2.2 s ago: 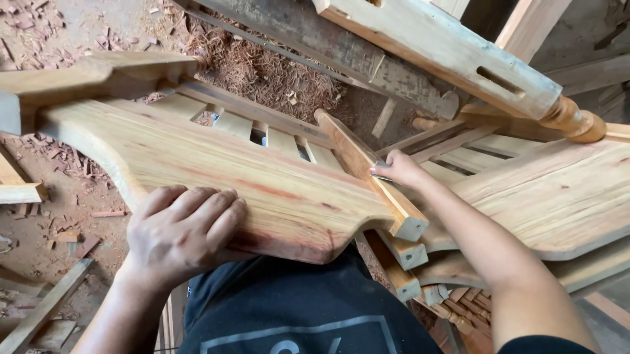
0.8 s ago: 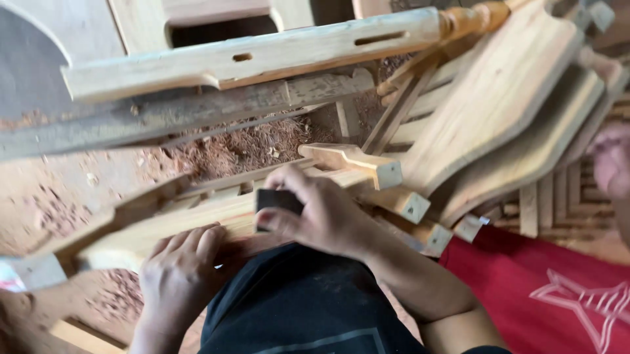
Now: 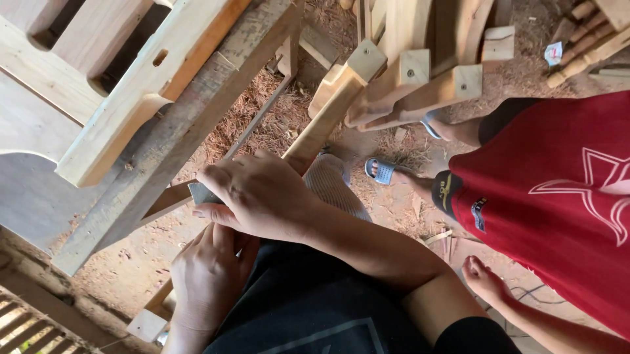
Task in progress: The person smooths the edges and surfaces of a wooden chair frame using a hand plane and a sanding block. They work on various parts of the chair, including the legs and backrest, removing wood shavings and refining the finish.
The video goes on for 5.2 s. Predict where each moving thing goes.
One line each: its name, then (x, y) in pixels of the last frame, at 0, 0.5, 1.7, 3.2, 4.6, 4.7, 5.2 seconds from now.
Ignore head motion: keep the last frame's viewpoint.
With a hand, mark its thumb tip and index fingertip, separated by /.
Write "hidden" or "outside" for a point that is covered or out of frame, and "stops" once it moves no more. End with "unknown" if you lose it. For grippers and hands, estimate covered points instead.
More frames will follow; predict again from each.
wooden chair frame with slats and curved panel: (290, 165) (301, 158) (299, 167) (254, 220) (232, 220) (232, 213) (231, 207)
small dark sanding block: (205, 194) (209, 191) (212, 198) (209, 165) (225, 263) (246, 242) (251, 226)
left hand: (255, 232)/(229, 233) (262, 235)/(234, 227) (262, 237)/(234, 233) (208, 293)/(186, 282) (211, 284)/(237, 244) (232, 261)/(260, 222) (244, 241)/(266, 209)
right hand: (197, 216)/(207, 176) (200, 211)/(215, 174) (201, 223)/(212, 187) (213, 168)/(222, 157) (328, 190)/(326, 170) (334, 195)/(333, 174) (326, 196)/(328, 170)

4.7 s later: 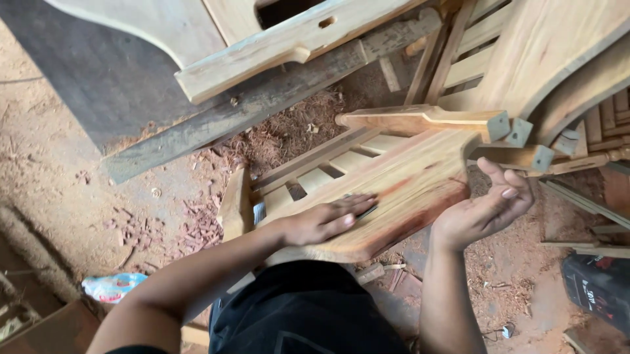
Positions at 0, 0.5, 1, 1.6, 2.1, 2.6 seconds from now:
wooden chair frame with slats and curved panel: (366, 180) (373, 174) (356, 186) (339, 198) (346, 195) (349, 190)
small dark sanding block: (365, 209) (342, 198) (281, 214) (243, 244) (233, 235) (223, 256)
left hand: (356, 222)/(375, 196) (342, 209)/(351, 188) (277, 214)/(279, 210) (227, 247)/(245, 237) (226, 244)/(234, 232) (228, 272)/(237, 243)
right hand: (513, 190)/(510, 175) (508, 190)/(507, 171) (501, 185)/(503, 168) (492, 196)/(491, 181) (497, 192)/(483, 185) (500, 186)/(492, 178)

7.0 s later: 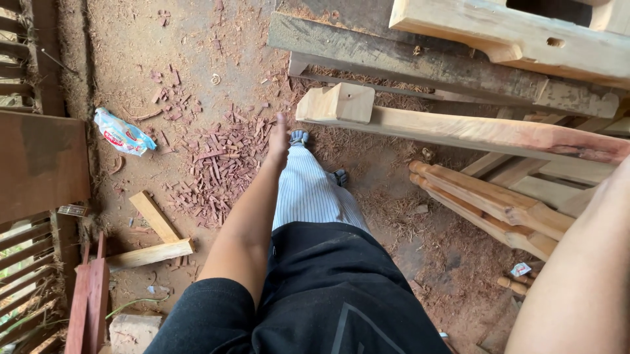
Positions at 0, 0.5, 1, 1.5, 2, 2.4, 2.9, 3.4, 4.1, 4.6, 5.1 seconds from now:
small dark sanding block: hidden hidden hidden hidden (264, 136) (283, 107) (283, 107) hidden hidden (284, 117) hidden
left hand: (285, 116)/(294, 126) (288, 112)/(285, 104) (295, 114)/(279, 91) (288, 121)/(281, 90) (267, 129)/(277, 124) (296, 114)/(275, 87) (302, 106)/(278, 81) (290, 105)/(272, 82) (308, 112)/(279, 87) (301, 96)/(273, 80) (305, 108)/(277, 83)

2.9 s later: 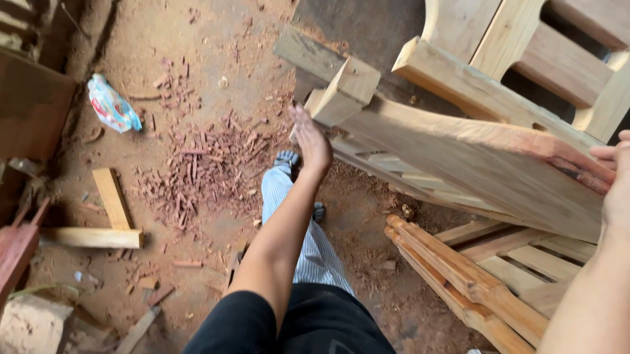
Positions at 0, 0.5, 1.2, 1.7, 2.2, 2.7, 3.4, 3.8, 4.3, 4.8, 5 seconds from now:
small dark sanding block: (294, 132) hidden hidden (293, 141) hidden hidden hidden hidden (295, 139) (293, 125) (292, 119)
left hand: (313, 135)/(297, 107) (302, 132)/(290, 106) (317, 142)/(296, 113) (314, 126)/(292, 105) (315, 139)/(296, 108) (289, 130)/(278, 112) (302, 133)/(292, 107) (307, 133)/(295, 105) (310, 131)/(300, 105) (301, 136)/(291, 103) (286, 141)/(284, 107)
right hand: (625, 150)/(616, 138) (629, 144)/(622, 130) (619, 144)/(612, 129) (627, 148)/(624, 134) (618, 151)/(620, 138) (628, 149)/outside (626, 152)/outside outside outside (627, 155)/outside outside

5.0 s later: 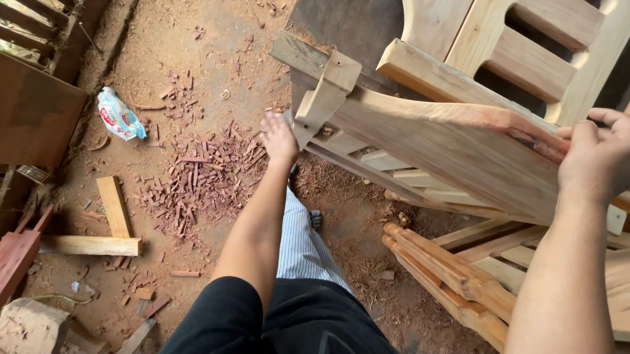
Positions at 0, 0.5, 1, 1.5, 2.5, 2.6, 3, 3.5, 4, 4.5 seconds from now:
small dark sanding block: (288, 120) (299, 120) (298, 110) (298, 118) (298, 133) (305, 130) (303, 127) (300, 124) (298, 120) (295, 104)
left hand: (282, 140)/(281, 109) (292, 133)/(289, 107) (289, 133)/(291, 105) (301, 177)/(308, 174) (294, 118)/(287, 109) (296, 115)/(286, 107) (283, 101)/(287, 105) (275, 96)/(285, 102) (283, 94)/(294, 112) (278, 93)/(293, 108)
right hand: (587, 129)/(587, 120) (580, 131)/(580, 122) (579, 128)/(578, 115) (570, 130)/(572, 122) (573, 129)/(572, 121) (576, 128)/(578, 117) (582, 131)/(580, 119) (579, 133)/(578, 123) (577, 134)/(576, 120) (587, 134)/(581, 123)

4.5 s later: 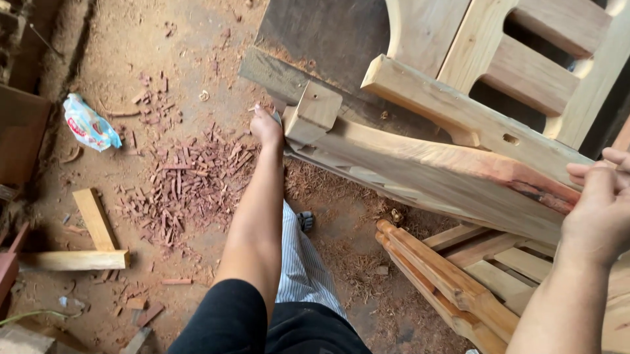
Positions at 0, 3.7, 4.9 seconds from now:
wooden chair frame with slats and curved panel: (433, 185) (446, 176) (436, 184)
small dark sanding block: (277, 118) (292, 136) (282, 118)
left hand: (257, 106)/(274, 122) (263, 112)/(273, 107) (258, 101)/(269, 101)
right hand: (602, 178)/(596, 164) (619, 169)/(584, 172) (616, 179)/(598, 171)

